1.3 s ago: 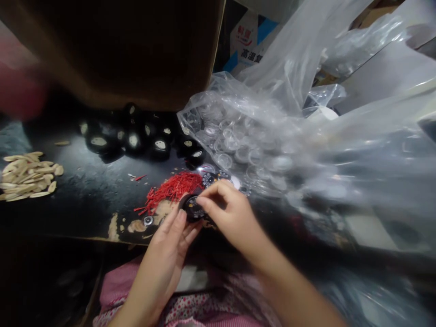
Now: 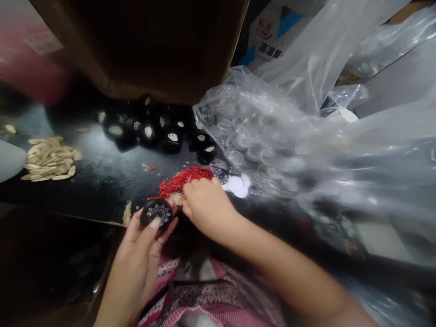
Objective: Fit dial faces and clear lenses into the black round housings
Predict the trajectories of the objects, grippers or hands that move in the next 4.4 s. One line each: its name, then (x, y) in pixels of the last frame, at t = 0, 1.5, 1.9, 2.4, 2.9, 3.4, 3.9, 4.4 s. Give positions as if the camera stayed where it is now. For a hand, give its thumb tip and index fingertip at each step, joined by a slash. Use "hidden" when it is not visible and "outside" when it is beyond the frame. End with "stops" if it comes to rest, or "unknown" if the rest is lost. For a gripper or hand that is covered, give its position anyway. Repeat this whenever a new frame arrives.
black round housing: (156, 216) hidden (182, 191) (161, 211) (174, 209) (190, 205) (191, 214) (195, 206)
printed dial face: (158, 214) hidden (183, 190) (163, 209) (175, 208) (194, 204) hidden hidden
right hand: (187, 197)/(187, 198) (233, 213)/(234, 219) (295, 216)/(300, 227) (196, 200)/(197, 201) (195, 207)/(197, 209) (202, 210)/(203, 218) (203, 218)/(210, 232) (204, 211)/(201, 214)

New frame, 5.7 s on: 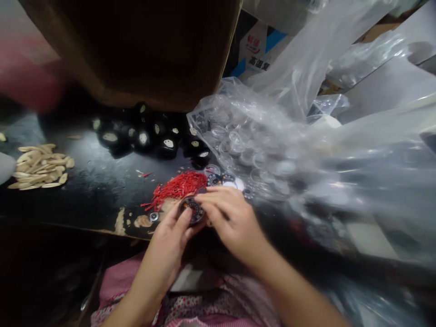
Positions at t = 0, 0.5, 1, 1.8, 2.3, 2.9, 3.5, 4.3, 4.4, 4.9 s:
black round housing: (193, 211) (181, 232) hidden hidden hidden hidden hidden hidden hidden hidden
black round housing: (200, 159) (200, 159) (190, 175) (174, 209) (184, 209) (194, 224) (176, 223) (179, 212) (174, 205) (189, 212)
printed dial face: (215, 181) (215, 181) (210, 189) (200, 208) (204, 209) (196, 224) (177, 222) (180, 211) (175, 204) (193, 210)
red pointer needle: hidden hidden hidden hidden hidden hidden (211, 194) (201, 207) (192, 214) (194, 216)
clear round lens: (198, 207) (182, 233) hidden hidden hidden hidden hidden hidden hidden hidden
left hand: (192, 206)/(195, 198) (176, 237)/(176, 217) unknown
right hand: (199, 206)/(193, 203) (185, 191)/(189, 206) (184, 182)/(186, 172) (210, 202)/(197, 191) (208, 203)/(199, 198) (204, 221)/(202, 213) (219, 196)/(217, 199) (203, 207)/(204, 213) (201, 211)/(201, 216) (200, 216)/(202, 225)

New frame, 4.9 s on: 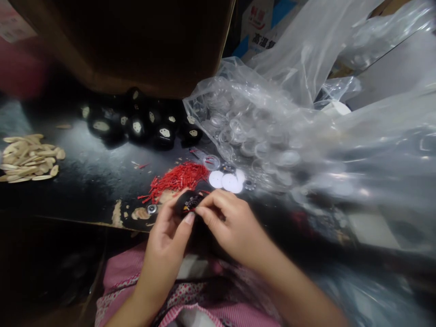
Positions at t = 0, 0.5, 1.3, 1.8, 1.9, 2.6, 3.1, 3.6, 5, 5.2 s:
black round housing: (188, 203) (187, 209) (189, 203) (201, 203) (195, 207) (117, 262) hidden hidden hidden hidden
printed dial face: (192, 202) (192, 202) (191, 203) (201, 203) hidden hidden hidden hidden hidden hidden
red pointer needle: (193, 208) (192, 206) (190, 202) (200, 203) hidden hidden hidden hidden hidden hidden
clear round lens: hidden hidden (243, 170) (211, 200) (198, 207) hidden hidden hidden hidden hidden
left hand: (192, 211)/(187, 193) (191, 212)/(191, 198) (181, 205)/(181, 190) (188, 197)/(198, 191) (194, 200)/(198, 190) (118, 259)/(127, 238) (124, 89)/(124, 81) (142, 119)/(142, 111) unknown
right hand: (199, 208)/(201, 217) (197, 217)/(206, 229) (240, 175)/(238, 169) (224, 193)/(213, 181) (210, 203)/(194, 188) (187, 207)/(186, 218) (186, 204)/(183, 211) (159, 100)/(162, 94) (231, 185)/(230, 173) (232, 183)/(228, 177)

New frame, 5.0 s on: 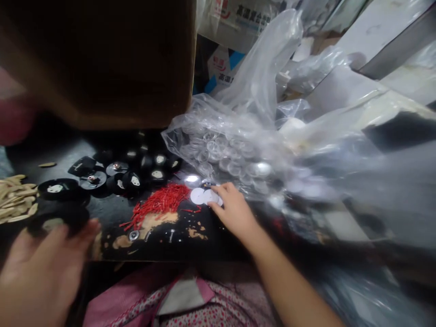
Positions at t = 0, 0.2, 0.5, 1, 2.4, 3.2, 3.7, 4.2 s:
black round housing: hidden hidden (169, 223) (181, 229) (160, 228) (169, 232) (173, 227) (180, 227)
printed dial face: (212, 197) (212, 199) (184, 219) (184, 230) (163, 227) (175, 231) (179, 229) (183, 227)
red pointer needle: hidden hidden hidden hidden hidden (175, 237) (176, 228) (183, 227)
right hand: (213, 202)/(211, 190) (212, 199)/(209, 195) (186, 227)/(179, 209) (185, 221)/(188, 222) (181, 224)/(185, 228) (181, 235)/(186, 247) (181, 229)/(178, 230) (208, 193)/(206, 197)

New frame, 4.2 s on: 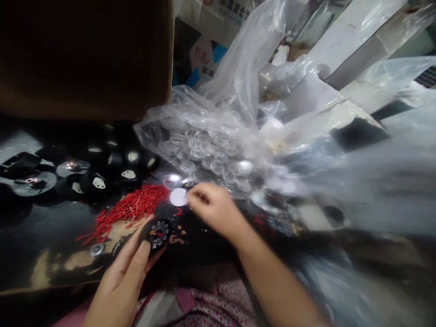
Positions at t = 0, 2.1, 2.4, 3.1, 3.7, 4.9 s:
black round housing: hidden hidden hidden (157, 235) (161, 242) (123, 252)
printed dial face: hidden (190, 197) (196, 195) (161, 236) (165, 242) (129, 253)
right hand: (187, 195)/(185, 200) (184, 202)/(183, 188) (195, 200)/(195, 188) (164, 225)/(154, 220) (165, 237)/(167, 229) (179, 209)/(181, 212)

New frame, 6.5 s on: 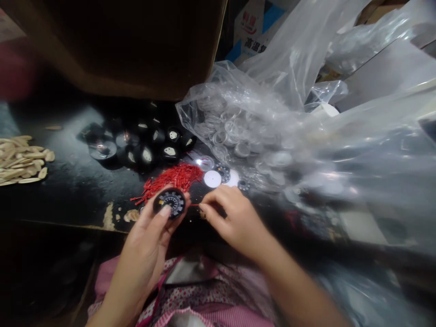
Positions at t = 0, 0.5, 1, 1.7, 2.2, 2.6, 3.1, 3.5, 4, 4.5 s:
black round housing: (170, 203) (186, 206) (187, 210) (191, 207) (190, 209) (189, 210) (188, 219) hidden hidden hidden
black round housing: (103, 152) (103, 152) (103, 152) (103, 152) (103, 152) (103, 152) (103, 152) (103, 152) (109, 153) (127, 200)
printed dial face: (171, 203) (190, 205) (191, 206) (194, 207) (192, 209) (191, 210) hidden hidden hidden hidden
clear round lens: hidden hidden hidden hidden (241, 150) (192, 209) hidden hidden hidden hidden
left hand: (174, 201)/(175, 190) (191, 211)/(188, 196) (191, 217)/(189, 203) (186, 210)/(188, 200) unknown
right hand: (201, 206)/(202, 212) (197, 209)/(198, 217) (197, 217)/(207, 229) (198, 208)/(198, 209) (246, 153)/(240, 148) (197, 204)/(185, 190) (190, 192)/(191, 215) (162, 220)/(156, 226) (158, 257)/(144, 249) (213, 182)/(213, 171)

